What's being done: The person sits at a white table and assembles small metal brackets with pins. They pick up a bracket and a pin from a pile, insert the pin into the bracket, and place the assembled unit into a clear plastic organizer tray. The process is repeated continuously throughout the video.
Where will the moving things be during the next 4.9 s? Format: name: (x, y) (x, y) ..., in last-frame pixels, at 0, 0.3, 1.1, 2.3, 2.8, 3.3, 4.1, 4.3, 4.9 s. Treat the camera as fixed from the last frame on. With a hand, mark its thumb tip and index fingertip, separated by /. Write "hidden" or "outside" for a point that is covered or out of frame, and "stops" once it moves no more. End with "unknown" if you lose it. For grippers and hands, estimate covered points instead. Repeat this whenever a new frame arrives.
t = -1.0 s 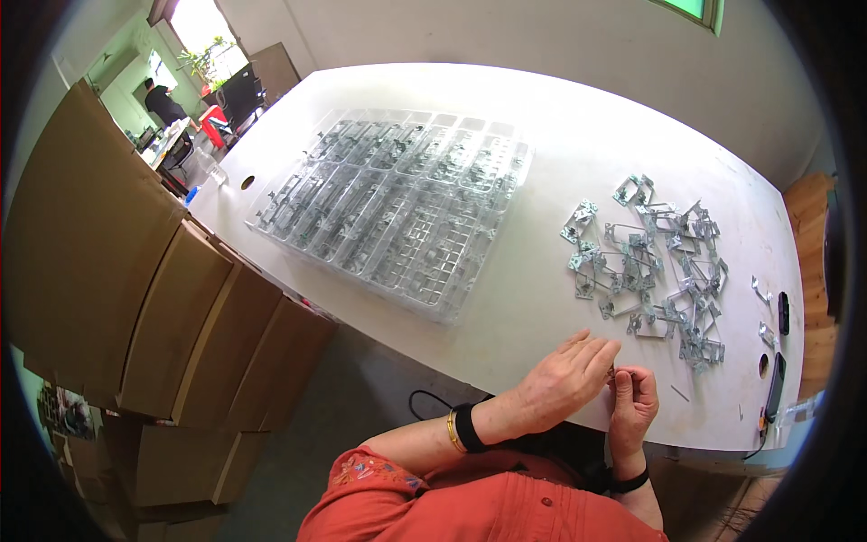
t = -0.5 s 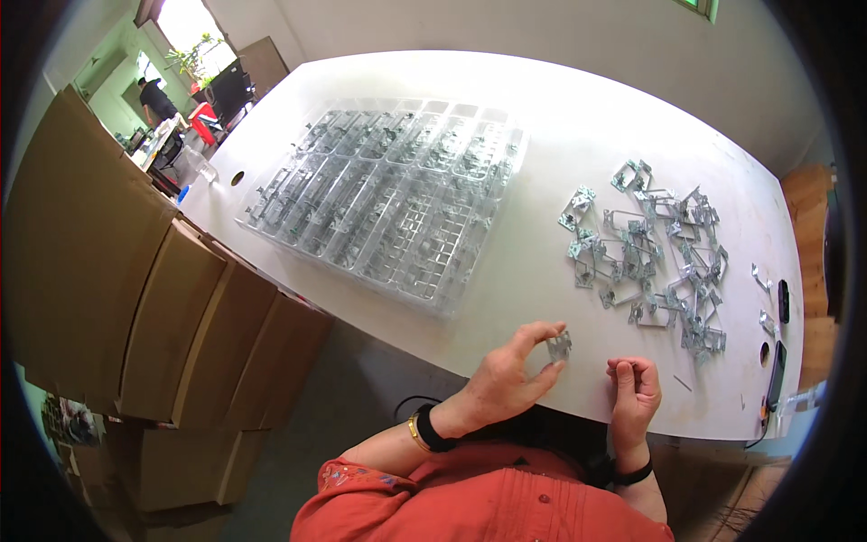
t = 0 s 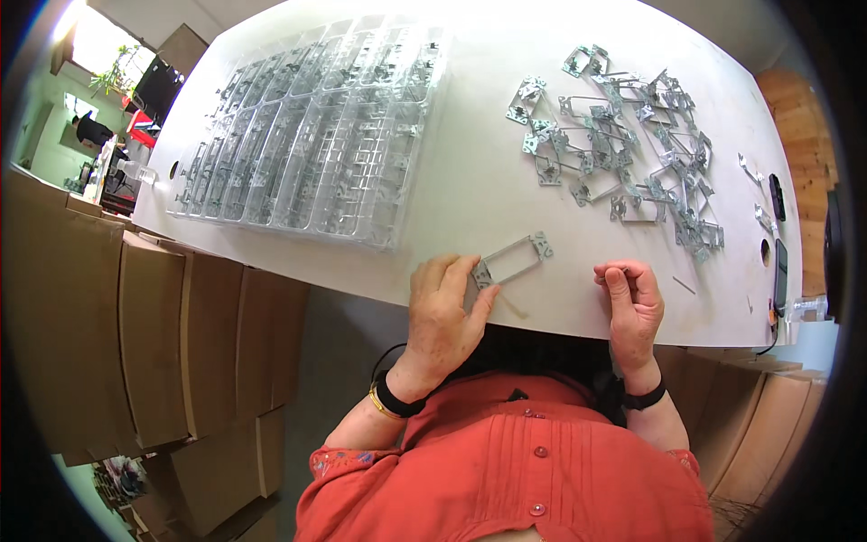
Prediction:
rectangular metal bracket: (512, 259) (515, 259) (225, 231) (280, 162) (267, 162) (267, 162) hidden hidden hidden
left hand: (485, 286)/(475, 256) (481, 277)/(490, 256) (237, 232)/(234, 221) (280, 166)/(284, 158) (249, 178)/(257, 157) (236, 214)/(240, 184) (572, 254)/(584, 227) (586, 248)/(593, 217) (577, 185)/(572, 136)
right hand: (611, 273)/(607, 269) (607, 273)/(604, 271) (600, 264)/(600, 267) (599, 266)/(599, 269) (600, 264)/(600, 268) (602, 263)/(602, 266) (627, 297)/(628, 301) (646, 304)/(647, 307) (657, 309)/(658, 307)

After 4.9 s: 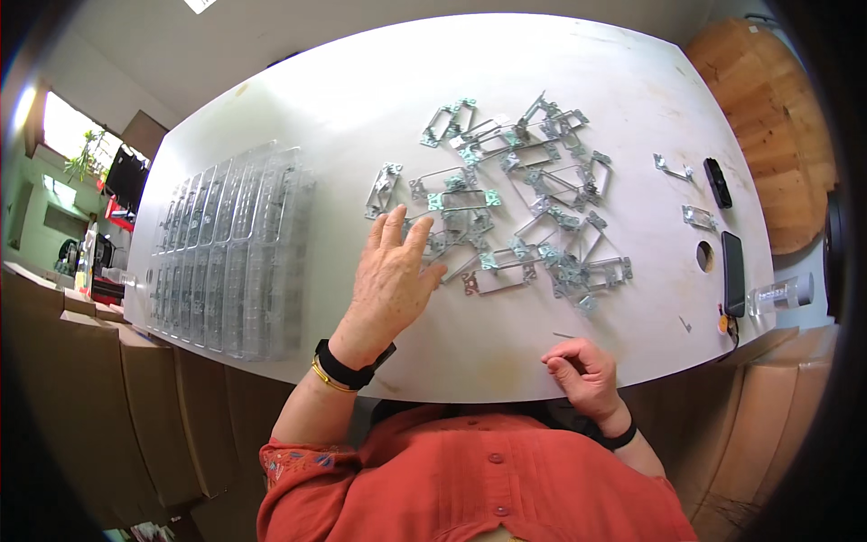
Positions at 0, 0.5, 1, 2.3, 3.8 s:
left hand: (437, 266)/(424, 221) (480, 282)/(478, 243) (538, 296)/(550, 254) (399, 366)/(388, 327) (397, 360)/(390, 326)
right hand: (549, 362)/(552, 359) (546, 363)/(549, 359) (545, 359)/(549, 355) (591, 279)/(596, 276) unknown

